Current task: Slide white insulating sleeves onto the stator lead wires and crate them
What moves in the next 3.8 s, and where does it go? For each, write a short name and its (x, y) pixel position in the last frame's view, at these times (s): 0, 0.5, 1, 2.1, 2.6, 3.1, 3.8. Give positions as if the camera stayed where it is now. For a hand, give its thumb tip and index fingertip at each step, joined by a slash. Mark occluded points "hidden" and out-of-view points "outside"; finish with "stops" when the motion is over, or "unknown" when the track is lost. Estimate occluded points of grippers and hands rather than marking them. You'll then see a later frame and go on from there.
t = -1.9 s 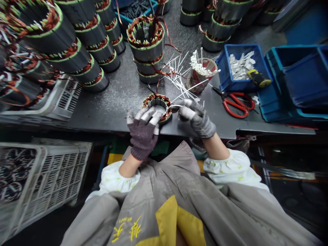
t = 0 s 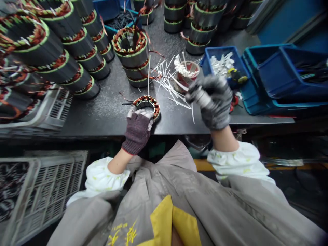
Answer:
yellow and black screwdriver: (237, 77) (237, 77) (237, 77) (237, 77) (239, 68) (238, 122) (197, 142)
white plastic tie: (180, 85) (162, 129) (163, 128) (158, 124) hidden hidden hidden
right hand: (195, 91)/(198, 89) (173, 143)/(172, 146) (172, 142)/(169, 144) (164, 135)/(161, 137) (226, 76)/(228, 78) (250, 127)/(251, 128) (192, 149)/(183, 138)

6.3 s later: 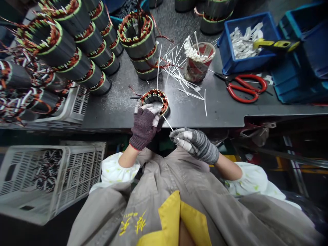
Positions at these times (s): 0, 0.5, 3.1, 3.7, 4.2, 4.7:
white plastic tie: (168, 124) (170, 121) hidden (171, 121) (168, 121) (164, 116)
left hand: (157, 116)/(161, 111) (157, 117)/(160, 112) (162, 121)/(163, 116) (157, 116)/(161, 110) (158, 115)/(161, 109) (157, 111)/(153, 101)

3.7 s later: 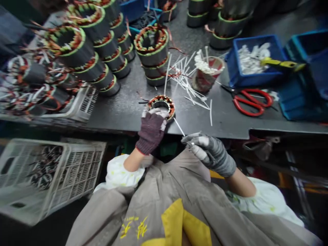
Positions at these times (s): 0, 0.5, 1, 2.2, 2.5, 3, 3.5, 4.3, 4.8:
white plastic tie: (179, 128) (176, 127) (172, 122) (193, 132) (182, 128) (179, 130) (169, 125) (167, 121) (168, 121)
left hand: (165, 121)/(168, 115) (166, 121)/(169, 115) (165, 116)/(162, 106) (169, 122)/(174, 118) (168, 121)/(168, 111) (162, 118)/(164, 111) (165, 116)/(166, 110) (164, 118)/(166, 113) (165, 121)/(167, 114)
right hand: (190, 145)/(186, 146) (183, 141)/(179, 143) (174, 131)/(170, 130) (178, 120)/(179, 118) (172, 119)/(175, 125) (168, 121)/(170, 125) (171, 131)/(169, 129) (167, 121)/(171, 120) (169, 121)/(172, 120)

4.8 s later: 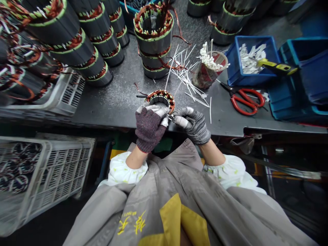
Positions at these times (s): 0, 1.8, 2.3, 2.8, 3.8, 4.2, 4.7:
copper-wound stator ring: (160, 103) (174, 111) (176, 111) (177, 109) (176, 106) stops
red-handled scissors: (244, 99) (244, 99) (238, 99) (227, 120) (200, 117) (202, 121) (198, 121)
white plastic tie: (171, 68) (199, 80) (198, 83) (198, 96) (194, 81) hidden hidden
white plastic tie: (171, 118) (178, 123) (177, 110) hidden hidden (170, 113) (169, 103)
left hand: (166, 118)/(169, 111) (175, 130)/(177, 127) (174, 122)/(173, 120) (174, 121)/(173, 119) (169, 117)/(169, 117) (164, 112)/(167, 110) (161, 110)/(164, 107)
right hand: (172, 119)/(174, 117) (181, 103)/(179, 112) (230, 96)/(248, 100) (218, 122)/(221, 111) (192, 117)/(200, 108) (196, 124)/(201, 113) (196, 129)/(200, 117)

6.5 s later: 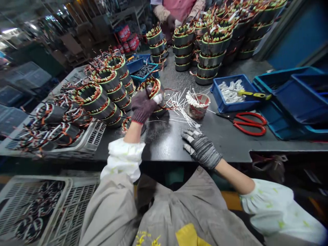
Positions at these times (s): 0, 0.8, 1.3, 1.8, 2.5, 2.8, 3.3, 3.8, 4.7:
copper-wound stator ring: hidden (176, 141) (175, 141) (173, 142) (171, 139) stops
white plastic tie: hidden hidden hidden hidden hidden hidden (211, 98) (187, 152) (180, 146)
right hand: (186, 143)/(181, 135) (197, 132)/(191, 136) (194, 133)/(193, 125) (204, 135)/(205, 128) (173, 153)/(173, 142) (192, 135)/(195, 136) (213, 95)/(213, 96) (201, 175)/(194, 173) (179, 145)/(179, 144)

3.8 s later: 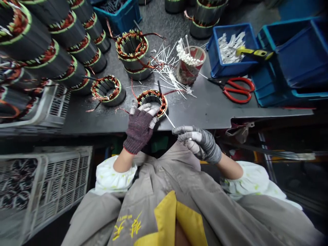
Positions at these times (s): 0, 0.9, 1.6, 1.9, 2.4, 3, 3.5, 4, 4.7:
copper-wound stator ring: (152, 106) (152, 105) (152, 105) (152, 105) (166, 115) (159, 115) (156, 111) stops
white plastic tie: (170, 121) (163, 115) (163, 117) (159, 114) (178, 114) hidden hidden hidden hidden
white plastic tie: hidden hidden hidden hidden hidden hidden (194, 60) (193, 77) (176, 117)
left hand: (155, 118)/(159, 110) (159, 116)/(162, 110) (160, 118)/(163, 110) (156, 118)/(155, 114) (165, 130)/(168, 123) (162, 133)/(166, 127) (157, 126)/(164, 118) (159, 121)/(163, 117) (158, 122)/(161, 117)
right hand: (183, 142)/(176, 142) (161, 113)/(162, 113) (167, 112)/(167, 118) (167, 109)/(164, 117) (181, 106)/(175, 106) (164, 114)/(163, 115) (197, 57)/(199, 56) (223, 73)/(220, 69) (185, 143)/(176, 141)

